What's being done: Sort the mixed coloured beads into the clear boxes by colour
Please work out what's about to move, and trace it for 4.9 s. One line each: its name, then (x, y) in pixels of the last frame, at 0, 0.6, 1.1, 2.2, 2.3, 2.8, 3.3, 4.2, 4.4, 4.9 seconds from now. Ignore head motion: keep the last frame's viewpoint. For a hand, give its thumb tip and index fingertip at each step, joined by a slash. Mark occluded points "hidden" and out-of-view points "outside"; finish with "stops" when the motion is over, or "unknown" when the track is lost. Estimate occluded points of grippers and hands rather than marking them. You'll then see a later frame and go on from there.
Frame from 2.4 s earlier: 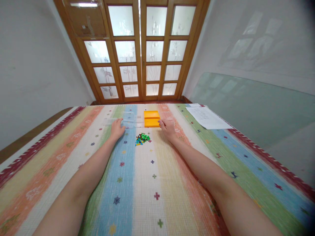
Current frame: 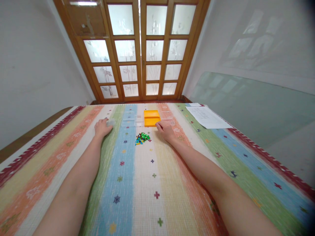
clear plastic hinged box: (110, 123) (139, 124) (145, 130) (148, 132) (145, 129) (114, 121) stops
left hand: (111, 126)/(108, 120) (142, 128)/(138, 117) (149, 133)/(147, 123) (141, 133)/(146, 124) (139, 129)/(142, 121) (109, 122)/(107, 118) (109, 123)/(109, 122) (118, 126)/(117, 121) (118, 126)/(117, 120) (116, 125)/(117, 122)
right hand: (157, 125)/(157, 128) (152, 130)/(149, 127) (150, 133)/(145, 129) (159, 122)/(155, 122) (159, 122)/(155, 122) (157, 124)/(154, 125) (155, 126)/(153, 128) stops

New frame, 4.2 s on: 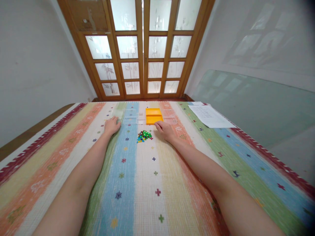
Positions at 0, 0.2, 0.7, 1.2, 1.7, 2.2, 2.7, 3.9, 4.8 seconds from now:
left hand: (120, 123)/(119, 119) (120, 123)/(119, 118) (118, 122)/(118, 120) (118, 122)/(120, 122) (124, 121)/(125, 119) (153, 141)/(154, 134) (152, 134)/(152, 133) (143, 137)/(143, 132) (138, 138)/(136, 139)
right hand: (156, 125)/(154, 127) (155, 125)/(154, 127) (155, 125)/(154, 127) (155, 125)/(154, 127) (155, 126)/(154, 128) (154, 126)/(154, 128) (155, 125)/(155, 129) (145, 133)/(147, 131) (145, 131)/(146, 131)

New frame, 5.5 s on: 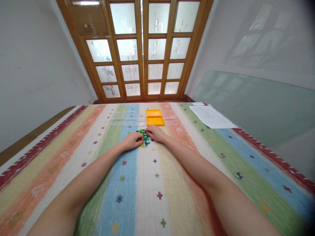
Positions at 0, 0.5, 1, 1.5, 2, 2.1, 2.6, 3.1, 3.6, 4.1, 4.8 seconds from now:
pile of mixed coloured beads: (145, 138) (144, 138) (144, 136) (140, 134) (137, 132) (138, 132) (138, 132) (139, 132) (136, 133) (145, 135) (144, 135)
left hand: (143, 142)/(141, 143) (141, 147)/(138, 147) (138, 133)/(139, 132) (136, 135)/(141, 128) (132, 130)/(136, 128) (132, 130)/(137, 129) (134, 132)/(139, 130) (133, 132)/(135, 130) (132, 131)/(135, 128) (138, 136)/(143, 131) (138, 135)/(140, 133)
right hand: (148, 133)/(146, 134) (148, 132)/(143, 132) (148, 132)/(147, 134) (141, 140)/(141, 134) (135, 139)/(139, 133) (138, 137)/(140, 133) (139, 134)/(141, 133) (141, 135)/(141, 131) (139, 136)/(135, 129) (146, 143)/(143, 131) (151, 139)/(149, 129)

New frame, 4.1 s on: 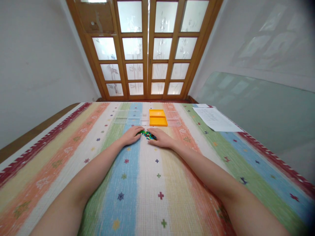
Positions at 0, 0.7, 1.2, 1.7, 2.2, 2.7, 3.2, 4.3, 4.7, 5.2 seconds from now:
green bead: hidden hidden hidden hidden hidden hidden hidden hidden (132, 123) (119, 119)
left hand: (141, 135)/(145, 131) (141, 135)/(143, 133) (141, 135)/(143, 134) (140, 132)/(141, 131) (139, 132)/(141, 132) (134, 130)/(139, 130) (139, 134)/(141, 134) (142, 134)/(143, 134) (131, 124)/(132, 123) (117, 120)/(119, 118)
right hand: (149, 142)/(146, 131) (153, 139)/(152, 129) (154, 134)/(152, 129) (153, 136)/(152, 130) (152, 137)/(151, 130) (159, 132)/(158, 132) (156, 132)/(157, 133) stops

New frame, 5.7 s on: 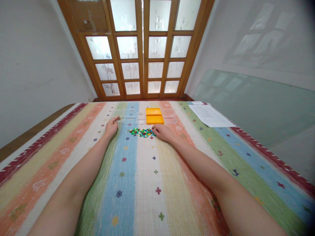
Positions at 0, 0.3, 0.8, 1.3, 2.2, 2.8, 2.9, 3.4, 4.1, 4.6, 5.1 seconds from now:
left hand: (117, 123)/(119, 117) (118, 124)/(120, 117) (121, 123)/(122, 117) (130, 130)/(132, 131) (134, 134)/(135, 133) (135, 133)/(136, 133) stops
right hand: (153, 130)/(153, 131) (153, 131)/(153, 131) (153, 131)/(153, 131) (153, 130)/(152, 130) (151, 133)/(151, 132) (155, 129)/(153, 130) (154, 129)/(153, 130) (153, 131)/(152, 132) (156, 127)/(155, 128) (171, 118)/(170, 119) (166, 120)/(164, 120)

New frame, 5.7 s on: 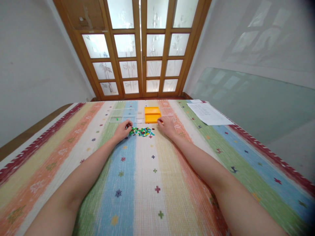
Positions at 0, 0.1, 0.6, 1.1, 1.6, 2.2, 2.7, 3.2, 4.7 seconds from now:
left hand: (131, 128)/(132, 127) (129, 126)/(131, 125) (124, 122)/(126, 121) (122, 123)/(124, 117) (126, 124)/(124, 116) (129, 133)/(131, 132) (133, 136)/(134, 133) (135, 136)/(136, 135) (113, 120)/(113, 116)

